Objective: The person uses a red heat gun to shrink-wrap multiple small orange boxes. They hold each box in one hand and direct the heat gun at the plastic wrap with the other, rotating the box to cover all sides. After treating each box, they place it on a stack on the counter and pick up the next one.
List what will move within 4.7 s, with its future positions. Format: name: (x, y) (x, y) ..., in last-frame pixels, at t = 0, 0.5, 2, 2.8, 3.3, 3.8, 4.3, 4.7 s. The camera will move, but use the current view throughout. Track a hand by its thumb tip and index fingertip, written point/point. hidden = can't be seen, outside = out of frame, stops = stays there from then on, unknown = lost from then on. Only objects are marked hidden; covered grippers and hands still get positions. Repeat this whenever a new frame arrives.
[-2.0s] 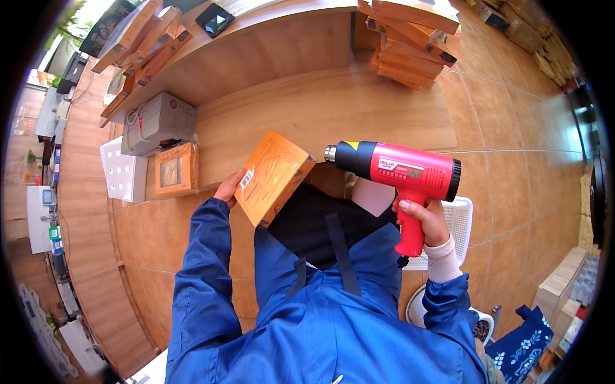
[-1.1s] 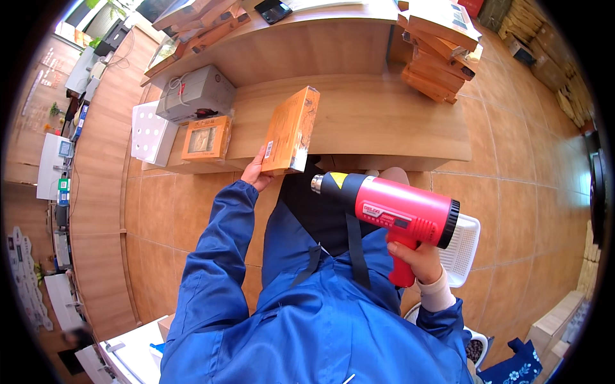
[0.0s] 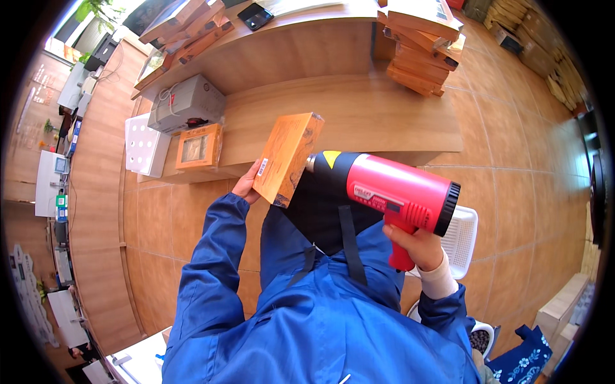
red heat gun: (394, 192) (401, 182) (395, 193) (400, 178) (392, 180) (404, 185) (396, 203) (389, 206)
orange windowed box in plastic wrap: (287, 158) (281, 159) (280, 163) (286, 161) (308, 154) (315, 155) (304, 135) (306, 139)
left hand: (258, 161)/(273, 160) (260, 175)/(271, 181) (253, 189)/(243, 170) (265, 181)/(261, 164) (297, 181)/(286, 160) (275, 152)/(262, 156) (268, 150)/(278, 153) (266, 154)/(276, 157)
right hand: (387, 231)/(394, 209) (395, 222)/(401, 205) (388, 238)/(390, 216) (393, 214)/(399, 198) (385, 212)/(392, 197) (396, 216)/(405, 202) (386, 240)/(392, 226) (380, 243)/(385, 229)

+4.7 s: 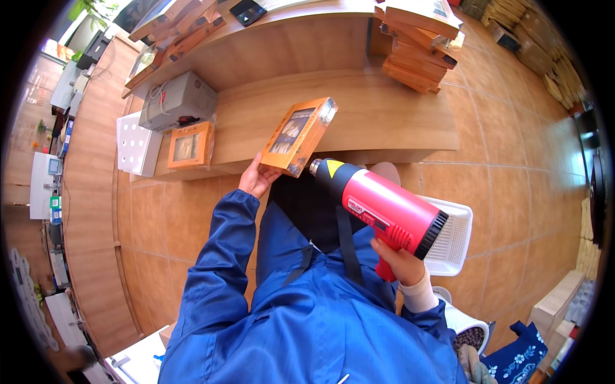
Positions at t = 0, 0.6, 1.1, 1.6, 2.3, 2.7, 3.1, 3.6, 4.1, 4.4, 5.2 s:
red heat gun: (384, 207) (399, 195) (415, 184) (392, 200) (384, 204) (396, 190) (385, 188) (408, 187) (401, 187) (402, 208) (392, 192)
orange windowed box in plastic wrap: (299, 136) (305, 146) (305, 151) (301, 144) (289, 130) (301, 136) (314, 147) (303, 176) (304, 186) (291, 177) (293, 173)
left hand: (259, 152)/(269, 155) (261, 156)/(273, 160) (260, 159)/(272, 160) (258, 158)/(269, 160) (263, 163)/(263, 155) (267, 167)/(266, 156) (276, 172)/(277, 159) (256, 173)/(265, 163) (256, 174)/(267, 166) (246, 170)/(257, 164) (249, 169)/(260, 164)
right hand: (375, 245)/(380, 230) (387, 231)/(395, 216) (401, 218)/(410, 204) (385, 236)/(392, 220) (375, 237)/(383, 221) (384, 226)/(393, 210) (376, 223)/(385, 203) (399, 220)/(407, 206) (393, 223)/(401, 208) (396, 242)/(404, 224) (387, 227)/(394, 212)

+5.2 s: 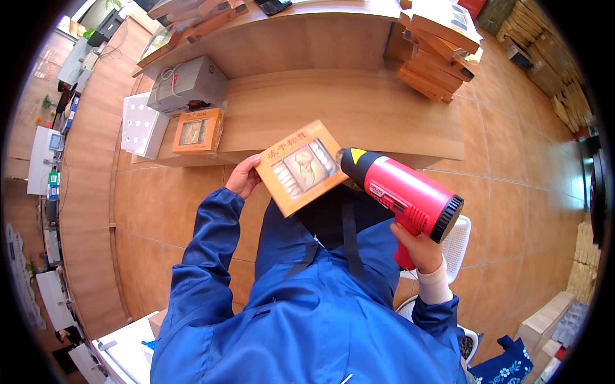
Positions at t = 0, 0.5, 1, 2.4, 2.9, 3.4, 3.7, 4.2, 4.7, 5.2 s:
red heat gun: (402, 194) (405, 195) (409, 196) (389, 232) (414, 208) (401, 211) (422, 209) (420, 203) (392, 210) (442, 197)
orange windowed box in plastic wrap: (302, 167) (296, 151) (307, 140) (274, 145) (281, 153) (295, 187) (287, 213) (296, 170) (295, 161) (245, 118)
left hand: (258, 159)/(269, 155) (269, 155)/(277, 163) (278, 141)/(283, 139) (240, 167)/(243, 158) (244, 169)/(245, 161) (262, 165)/(272, 160) (279, 177)/(290, 176) (263, 159)/(273, 155) (261, 161)/(273, 154) (210, 130)/(220, 127)
right hand: (394, 227)/(401, 213) (396, 227)/(404, 214) (395, 231)/(403, 220) (383, 269)/(389, 249) (400, 244)/(408, 231) (391, 249)/(398, 236) (409, 247)/(416, 235) (407, 235)/(414, 225) (384, 249)/(391, 232) (429, 226)/(441, 213)

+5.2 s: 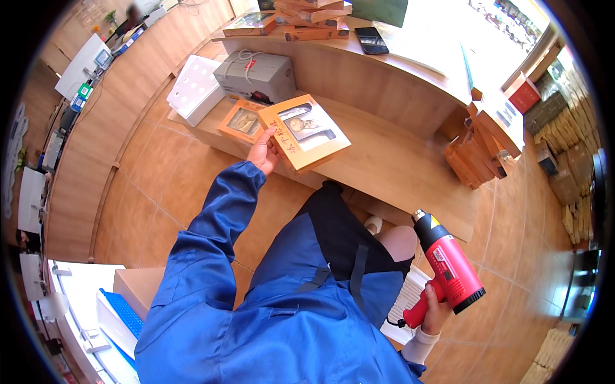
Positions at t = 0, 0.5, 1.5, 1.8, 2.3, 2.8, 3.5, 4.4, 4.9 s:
red heat gun: (448, 266) (419, 257) (437, 266) (420, 261) (427, 245) (425, 241) (418, 247) (428, 245) (395, 251)
orange windowed box in plastic wrap: (304, 132) (308, 137) (310, 166) (327, 180) (341, 179) (345, 180) (351, 187) (339, 201) (330, 189)
left hand: (271, 127)/(278, 128) (283, 136)/(285, 135) (329, 180)/(353, 186) (337, 192)/(356, 202) (351, 188)/(364, 193) (307, 169)/(302, 167) (318, 192)/(316, 190) (298, 213)/(298, 201) (307, 198)/(307, 207)
right hand: (429, 286)/(442, 278) (401, 286)/(408, 278) (416, 291)/(425, 281) (402, 289)/(409, 280) (407, 271)/(417, 262) (408, 263)/(415, 257) (401, 271)/(410, 264) (409, 269)/(422, 257) (380, 278)/(390, 265)

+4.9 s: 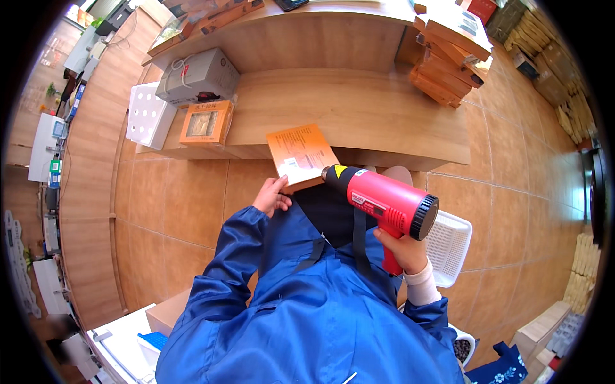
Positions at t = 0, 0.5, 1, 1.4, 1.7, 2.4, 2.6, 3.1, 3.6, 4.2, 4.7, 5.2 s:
red heat gun: (384, 200) (386, 209) (387, 215) (418, 201) (435, 196) (440, 186) (416, 168) (384, 160) (389, 188) (410, 175) (406, 179) (378, 206)
orange windowed box in plastic wrap: (304, 156) (313, 158) (303, 142) (308, 150) (305, 109) (370, 104) stops
orange windowed box in plastic wrap: (206, 123) (206, 123) (206, 123) (206, 123) (206, 123) (206, 123) (207, 126) (218, 142) (244, 152) (260, 182) (261, 185) (253, 157)
left hand: (283, 174)/(288, 183) (284, 140)/(280, 147) (273, 135)/(261, 138) (276, 143)/(269, 140) (290, 129)/(275, 119) (229, 137)/(228, 153) (215, 135)/(218, 144) (210, 175)/(216, 173) (220, 185)/(236, 176) (227, 199)/(244, 186) (225, 201)/(243, 190) (225, 183)/(241, 175)
right hand: (378, 233)/(385, 216) (378, 243)/(386, 226) (380, 252)/(389, 233) (402, 236)/(411, 222) (419, 228)/(428, 215) (432, 217)/(440, 207) (409, 201)/(416, 190) (385, 196)/(386, 182) (386, 230)/(388, 209) (405, 218)/(408, 197) (401, 223)/(403, 202) (377, 249)/(379, 226)

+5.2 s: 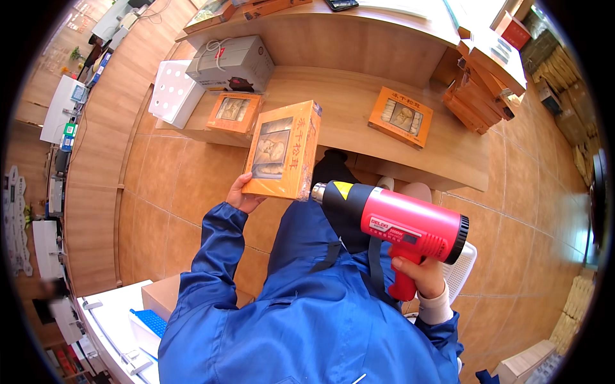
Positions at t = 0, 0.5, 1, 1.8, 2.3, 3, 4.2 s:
red heat gun: (402, 221) (415, 208) (408, 208) (435, 196) (446, 197) (451, 197) (438, 210)
orange windowed box in plastic wrap: (283, 152) (289, 153) (308, 159) (319, 170) (318, 155) (334, 166) (337, 159)
left hand: (247, 173)/(265, 168) (256, 173)/(269, 165) (275, 181)/(277, 162) (277, 185)/(282, 166) (283, 182)/(283, 157) (281, 191)/(285, 170) (304, 145)/(310, 150)
right hand: (394, 263)/(400, 241) (404, 250)/(410, 232) (397, 248)/(404, 232) (419, 232)/(428, 219) (430, 238)/(439, 216) (438, 229)/(447, 216) (424, 238)/(431, 228)

